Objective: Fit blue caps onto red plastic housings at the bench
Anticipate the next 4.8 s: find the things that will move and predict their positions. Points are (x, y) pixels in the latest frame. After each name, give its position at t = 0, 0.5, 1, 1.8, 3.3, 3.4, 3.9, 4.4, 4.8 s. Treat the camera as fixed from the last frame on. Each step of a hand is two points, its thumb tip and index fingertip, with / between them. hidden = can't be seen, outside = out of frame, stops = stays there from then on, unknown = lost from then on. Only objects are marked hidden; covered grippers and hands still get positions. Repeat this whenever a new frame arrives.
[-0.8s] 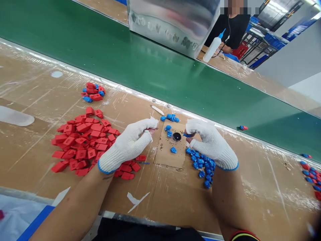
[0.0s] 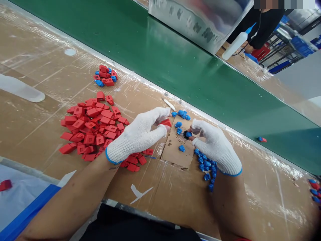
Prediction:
red plastic housing: (165, 123) (167, 126) (171, 137) (174, 148) (258, 132) stops
blue plastic cap: (188, 135) (195, 134) (192, 137) (189, 151) (254, 129) stops
red plastic housing: hidden hidden hidden hidden hidden (144, 102) (144, 106) (147, 106) (151, 106)
blue plastic cap: hidden hidden hidden hidden hidden hidden (230, 144) (195, 134) (186, 135)
left hand: (166, 126)/(172, 115) (162, 129)/(171, 124) (174, 137)/(171, 141) (182, 149)/(172, 155) unknown
right hand: (195, 138)/(192, 133) (198, 137)/(201, 131) (194, 143)/(207, 141) (188, 157)/(182, 157) (237, 162)/(230, 156) (232, 161)/(226, 157) (233, 149)/(228, 147) (204, 139)/(200, 140) (195, 138)/(191, 140)

